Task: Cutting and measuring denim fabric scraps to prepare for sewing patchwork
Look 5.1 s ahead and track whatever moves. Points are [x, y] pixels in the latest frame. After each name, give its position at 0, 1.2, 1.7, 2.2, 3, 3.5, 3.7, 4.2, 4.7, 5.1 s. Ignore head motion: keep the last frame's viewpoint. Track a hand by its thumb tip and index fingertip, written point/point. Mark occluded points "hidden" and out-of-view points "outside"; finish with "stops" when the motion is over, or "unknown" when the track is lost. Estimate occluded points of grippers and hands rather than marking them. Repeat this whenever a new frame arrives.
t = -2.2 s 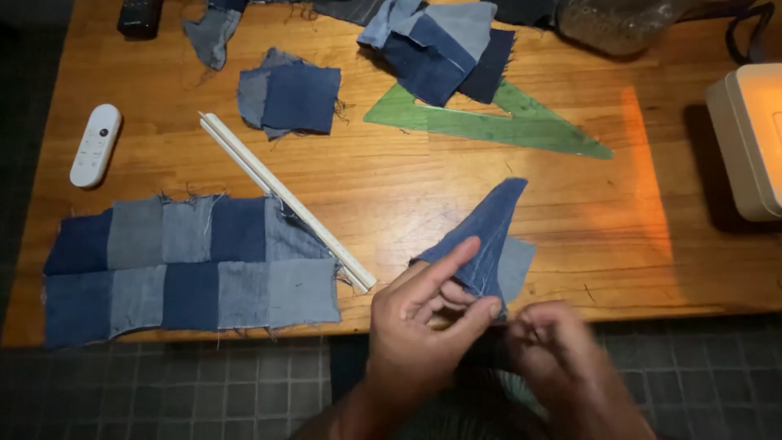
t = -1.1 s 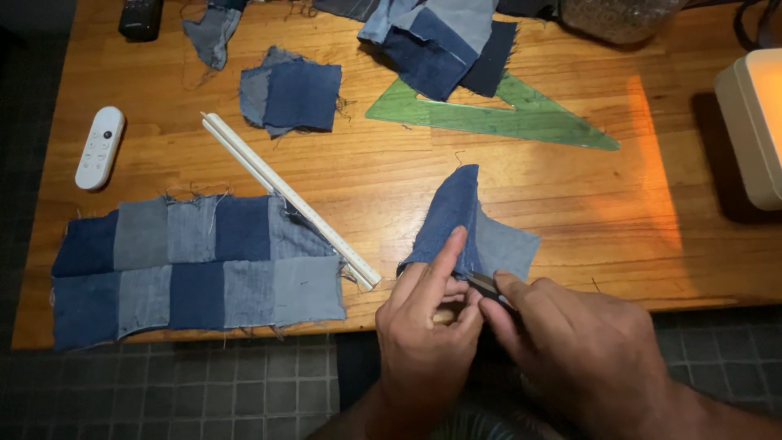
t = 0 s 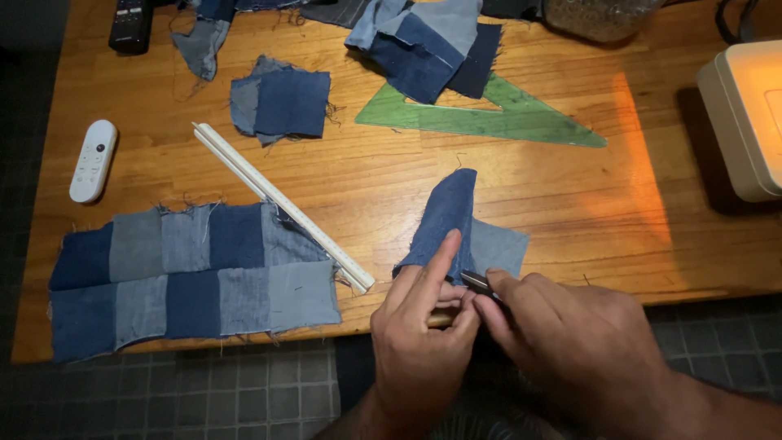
blue-handled thread snips: [477, 281] [479, 269] [482, 266] [484, 263] [483, 260] [510, 305] [506, 304] [554, 243] [565, 196] [532, 243]
blue denim square with seam line: [441, 225] [446, 222] [451, 221] [454, 222] [455, 217] [466, 213] [465, 213] [482, 221] [480, 215] [492, 342]
two-tone denim patch piece: [497, 248] [503, 244] [504, 244] [505, 242] [506, 241] [507, 252] [507, 252] [495, 293] [483, 302] [503, 399]
left hand: [462, 290]/[455, 238] [467, 283]/[460, 238] [468, 285]/[455, 235] [466, 286]/[456, 236] [474, 282]/[458, 237] [477, 297]/[460, 233] [478, 298]/[461, 234] [502, 325]/[464, 234] [462, 267]/[444, 224] [497, 350]/[520, 226]
right hand: [479, 305]/[501, 294] [482, 295]/[499, 270] [485, 291]/[504, 278] [487, 287]/[502, 260] [490, 283]/[501, 257] [507, 327]/[508, 291] [506, 328]/[508, 293] [503, 259]/[516, 225] [561, 196]/[532, 207] [483, 297]/[500, 274]

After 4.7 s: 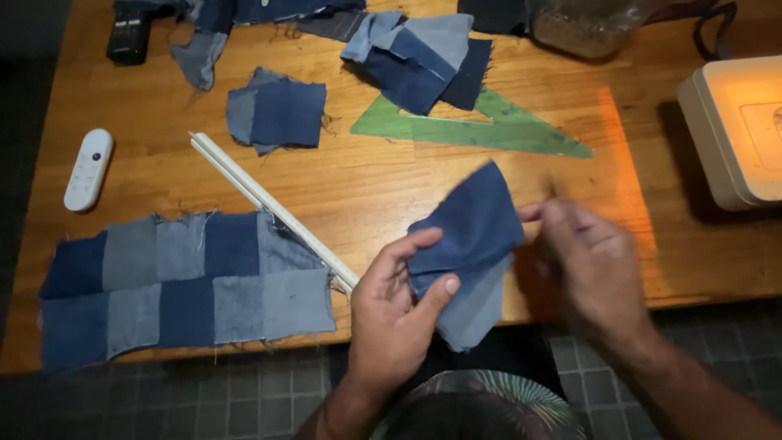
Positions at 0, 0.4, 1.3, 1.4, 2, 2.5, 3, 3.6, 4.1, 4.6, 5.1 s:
blue-handled thread snips: [552, 208] [521, 253] [600, 288] [608, 290] [568, 262] [566, 264] [484, 339] [467, 312] [474, 313] [468, 312] [468, 320]
blue denim square with seam line: [470, 226] [483, 351] [492, 348] [495, 350] [485, 338] [487, 262] [426, 214] [409, 211] stops
two-tone denim patch piece: [474, 312] [494, 407] [492, 404] [492, 404] [482, 384] [494, 353] [488, 276] [482, 264] stops
left hand: [454, 278]/[436, 236] [488, 358]/[508, 238] [487, 304]/[483, 321] [490, 308]/[485, 324] [455, 322]/[458, 335] [461, 348]/[444, 347] [466, 302]/[444, 311] [440, 299]/[445, 292] [442, 293]/[443, 291] [443, 303]/[447, 292] [461, 293]/[447, 295]
right hand: [548, 207]/[520, 218] [474, 306]/[490, 283] [518, 306]/[578, 310] [521, 306]/[580, 313] [507, 288]/[557, 283] [567, 283]/[562, 255] [474, 344]/[482, 324] [462, 310]/[478, 304] [472, 310]/[485, 305] [466, 312]/[476, 308] [470, 321]/[481, 329]

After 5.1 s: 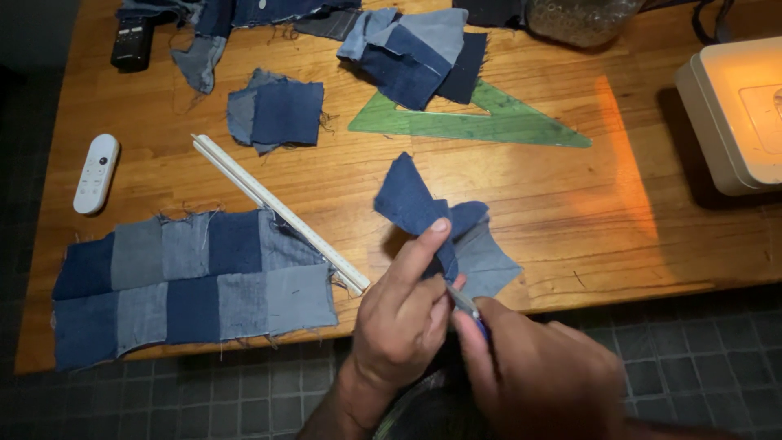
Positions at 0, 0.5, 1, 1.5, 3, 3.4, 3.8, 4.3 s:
blue-handled thread snips: [469, 309] [474, 303] [471, 300] [470, 290] [571, 296] [546, 287] [620, 243] [639, 268]
blue denim square with seam line: [409, 200] [415, 202] [408, 202] [410, 203] [487, 306] [486, 351] [485, 310] [482, 338]
two-tone denim patch piece: [484, 252] [487, 253] [485, 250] [486, 250] hidden [470, 383] [526, 305] [540, 321]
left hand: [460, 282]/[447, 284] [449, 295]/[453, 285] [447, 292]/[445, 284] [450, 288]/[450, 285] [491, 343]/[495, 317] [495, 327]/[491, 308] [453, 315]/[431, 344] [447, 342]/[427, 358]
right hand: [471, 310]/[482, 318] [470, 299]/[483, 299] [463, 301]/[486, 289] [463, 296]/[481, 289] [528, 298]/[508, 265] [505, 312]/[502, 313] [579, 248]/[592, 267] [590, 259]/[589, 275]

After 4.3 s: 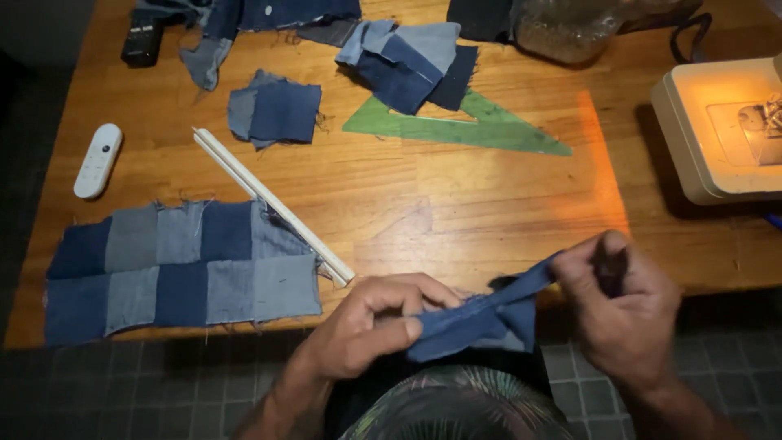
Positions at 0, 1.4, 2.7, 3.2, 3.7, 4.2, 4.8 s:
blue-handled thread snips: [610, 266] [459, 307] [440, 279] [438, 271] [438, 272] [463, 275] [485, 275]
blue denim square with seam line: [458, 326] [419, 242] [410, 229] [408, 227] [406, 227] [406, 222] [414, 222]
two-tone denim patch piece: [513, 312] [463, 275] [458, 266] [459, 263] [458, 261] [437, 283] [436, 308]
left hand: [423, 324]/[404, 341] [440, 277]/[416, 237] [421, 282]/[396, 230] [429, 277]/[395, 227] [428, 277]/[394, 228] [442, 280]/[389, 232] [437, 270]/[393, 216]
right hand: [565, 258]/[564, 272] [449, 320]/[466, 292] [436, 287]/[449, 274] [434, 280]/[453, 271] [434, 281]/[452, 275] [438, 284]/[470, 251] [458, 284]/[475, 265]

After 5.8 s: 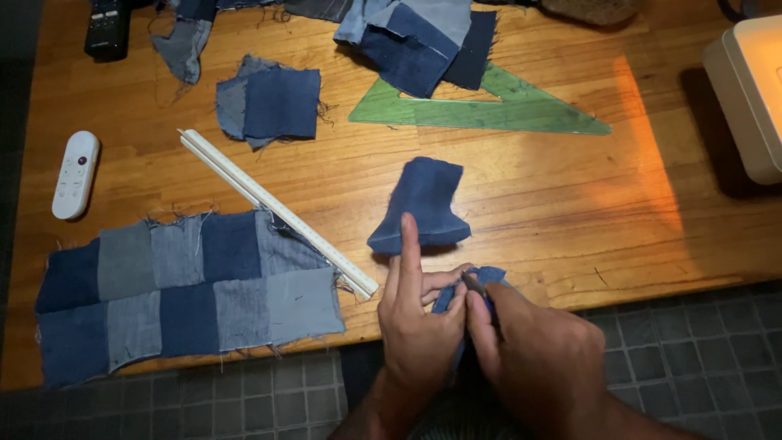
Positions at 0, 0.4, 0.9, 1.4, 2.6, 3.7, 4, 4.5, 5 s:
blue-handled thread snips: [477, 290] [514, 265] [552, 154] [315, 55] [620, 202] [628, 156] [561, 222] [554, 268] [523, 269]
blue denim square with seam line: [423, 210] [403, 196] [403, 221] [275, 98] [264, 107] [420, 210] [467, 279] [391, 264] hidden
two-tone denim patch piece: [470, 293] [465, 303] [515, 199] [579, 166] [563, 208] [644, 144] [668, 168] stops
dark navy denim square: [282, 104] [282, 104] [282, 104] hidden hidden hidden hidden [415, 258] [384, 332]
stack of grey-blue denim scraps: [231, 103] [231, 103] [231, 103] [231, 103] [231, 103] [374, 197] [449, 230] [477, 274] [454, 268]
left hand: [461, 276]/[403, 223] [470, 269]/[381, 212] [379, 224]/[368, 188] [266, 124]/[224, 56] [520, 198]/[491, 173] [482, 284]/[434, 212] [477, 337]/[491, 314] [378, 273]/[388, 249] [368, 350]/[357, 310]
right hand: [475, 295]/[486, 305] [485, 272]/[501, 263] [511, 158]/[520, 149] [306, 101]/[324, 71] [587, 208]/[612, 180] [639, 154]/[635, 120] [534, 219]/[520, 215] [510, 266]/[500, 256] [486, 276]/[494, 252]

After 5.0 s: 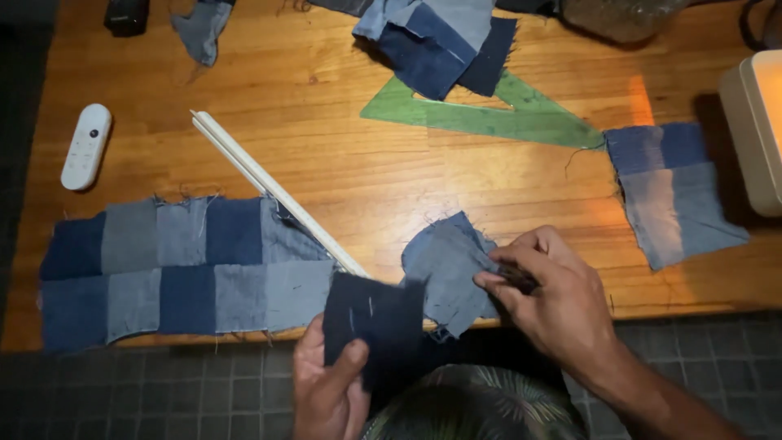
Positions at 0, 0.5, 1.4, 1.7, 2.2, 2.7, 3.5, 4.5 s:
blue-handled thread snips: [518, 277] [528, 242] [532, 257] [529, 254] [577, 234] [548, 254] [451, 159] [519, 163]
blue denim square with seam line: hidden hidden hidden hidden hidden [426, 228] [470, 285] [458, 335]
dark navy denim square: [376, 328] [355, 391] [237, 388] [276, 395] [400, 313] [466, 261] [378, 199] [449, 286]
stack of grey-blue denim scraps: [450, 271] [466, 254] [469, 257] [463, 260] [505, 227] [552, 205] stops
left hand: [359, 344]/[352, 304] [333, 392]/[291, 300] [226, 385]/[207, 301] [272, 407]/[271, 304] [383, 318]/[360, 242] [386, 226]/[386, 195] [497, 381]/[493, 323] [444, 271]/[439, 265]
right hand: [481, 281]/[491, 258] [515, 249]/[522, 225] [519, 236]/[526, 224] [515, 245]/[520, 227] [556, 217]/[560, 206] [497, 261]/[505, 241] [439, 166]/[442, 151] [480, 279]/[482, 274]

